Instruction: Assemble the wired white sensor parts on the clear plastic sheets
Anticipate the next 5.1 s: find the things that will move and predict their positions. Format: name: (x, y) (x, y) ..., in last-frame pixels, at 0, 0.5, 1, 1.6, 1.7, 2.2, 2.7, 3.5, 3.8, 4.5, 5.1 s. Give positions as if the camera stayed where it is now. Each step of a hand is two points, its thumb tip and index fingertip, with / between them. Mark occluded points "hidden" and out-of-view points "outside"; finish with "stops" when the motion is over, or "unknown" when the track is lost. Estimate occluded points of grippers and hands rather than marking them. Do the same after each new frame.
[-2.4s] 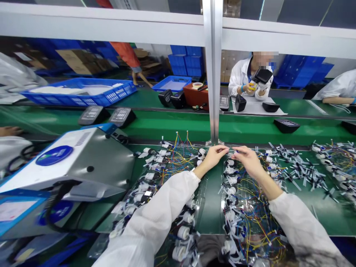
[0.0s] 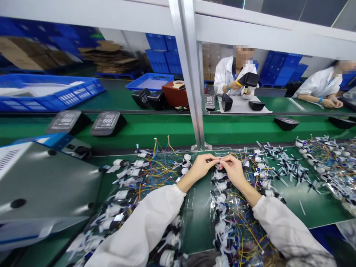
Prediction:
white cylindrical sensor with wires and tubes: hidden hidden (249, 155) (261, 130) (246, 140) (198, 128) (207, 138) (217, 153) (217, 154) (217, 159) (218, 159)
left hand: (219, 161)/(219, 162) (221, 164)/(219, 168) (220, 162)/(219, 166) (233, 148)/(231, 135) (253, 148)/(245, 118) (168, 98)/(195, 117) (192, 127)/(192, 122) (215, 146)/(215, 144) (218, 152)/(219, 153) stops
right hand: (220, 160)/(221, 162) (244, 147)/(242, 148) (245, 156)/(251, 157) (267, 121)/(272, 124) (250, 131)/(259, 132) (223, 171)/(222, 160) (274, 132)/(277, 130) (225, 146)/(230, 140) (220, 152)/(218, 149) (219, 154)/(219, 154) (220, 154)/(220, 153)

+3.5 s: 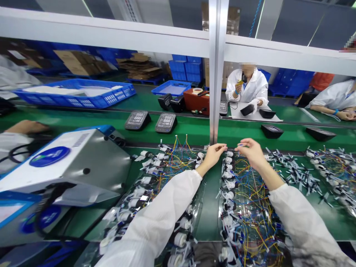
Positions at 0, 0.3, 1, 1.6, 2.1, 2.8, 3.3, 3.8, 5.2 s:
clear plastic tray of wired sensors with tubes: (249, 205) (249, 205) (249, 205) (249, 205) (249, 205) (249, 205) (249, 205) (256, 206) outside
left hand: (227, 147)/(227, 146) (229, 153)/(230, 154) (228, 154)/(229, 155) (229, 155)/(230, 154) (229, 155)/(229, 156) (231, 156)/(231, 157) unknown
right hand: (237, 146)/(241, 143) (231, 152)/(230, 150) (231, 154)/(230, 154) (231, 154)/(231, 154) (230, 156)/(231, 156) (232, 155)/(232, 156) (238, 152)/(236, 150) (248, 158)/(243, 155) (225, 157)/(218, 151)

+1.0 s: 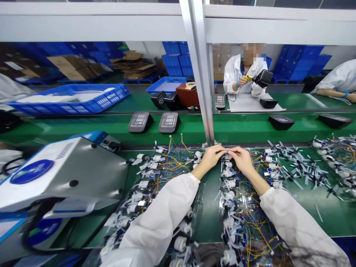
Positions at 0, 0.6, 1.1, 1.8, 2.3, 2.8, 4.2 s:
clear plastic tray of wired sensors with tubes: (250, 206) (250, 206) (250, 206) (250, 206) (250, 206) (258, 205) outside
right hand: (229, 151)/(228, 152) (230, 152)/(229, 151) (229, 153)/(230, 153) (231, 153)/(230, 153) (238, 148)/(235, 146) (249, 153)/(244, 150) (222, 156)/(214, 150)

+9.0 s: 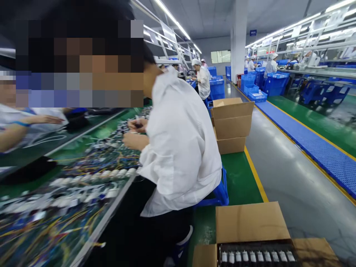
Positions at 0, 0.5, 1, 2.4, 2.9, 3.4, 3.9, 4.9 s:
clear plastic tray of wired white sensors: (257, 257) outside hidden hidden hidden hidden hidden hidden

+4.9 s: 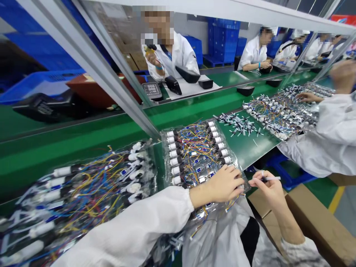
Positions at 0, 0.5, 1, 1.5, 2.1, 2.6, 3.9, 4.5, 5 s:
black connector with translucent tubes: (264, 178) (253, 183) (255, 183) (251, 186) (253, 188) (252, 190) (252, 186) stops
left hand: (244, 194)/(244, 184) (240, 188)/(241, 184) (243, 192)/(241, 188) (241, 197)/(239, 188) (243, 194)/(240, 189) (244, 195)/(241, 188) (244, 197)/(239, 186) (236, 185)/(235, 179) (235, 186)/(235, 179)
right hand: (254, 179)/(256, 179) (246, 181)/(249, 184) (246, 183)/(250, 184) (242, 186)/(246, 188) (244, 187)/(248, 190) (244, 187)/(248, 191) (243, 188)/(246, 190) (241, 139)/(243, 143) (230, 136)/(231, 137)

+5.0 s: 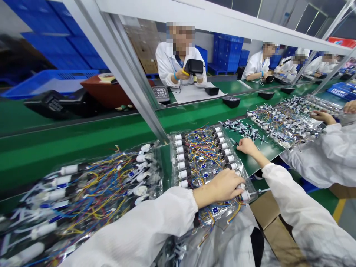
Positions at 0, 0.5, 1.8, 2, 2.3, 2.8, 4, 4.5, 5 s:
black connector with translucent tubes: (236, 144) (258, 177) (254, 183) (255, 185) (254, 185) (253, 183) stops
black connector with translucent tubes: hidden hidden hidden hidden hidden hidden (245, 138) (256, 149) (249, 154)
left hand: (243, 193)/(243, 186) (245, 192)/(243, 186) (247, 190)/(244, 183) (247, 191)/(244, 184) (247, 191)/(244, 184) (249, 191)/(243, 184) (240, 179)/(239, 175) (240, 180)/(239, 173) (240, 182)/(239, 174)
right hand: (236, 142)/(237, 143) (254, 176)/(255, 177) (247, 182)/(251, 185) (247, 183)/(250, 187) (246, 184)/(250, 188) (248, 184)/(250, 185) (241, 140)/(245, 146) (257, 153)/(258, 153) (245, 159)/(247, 158)

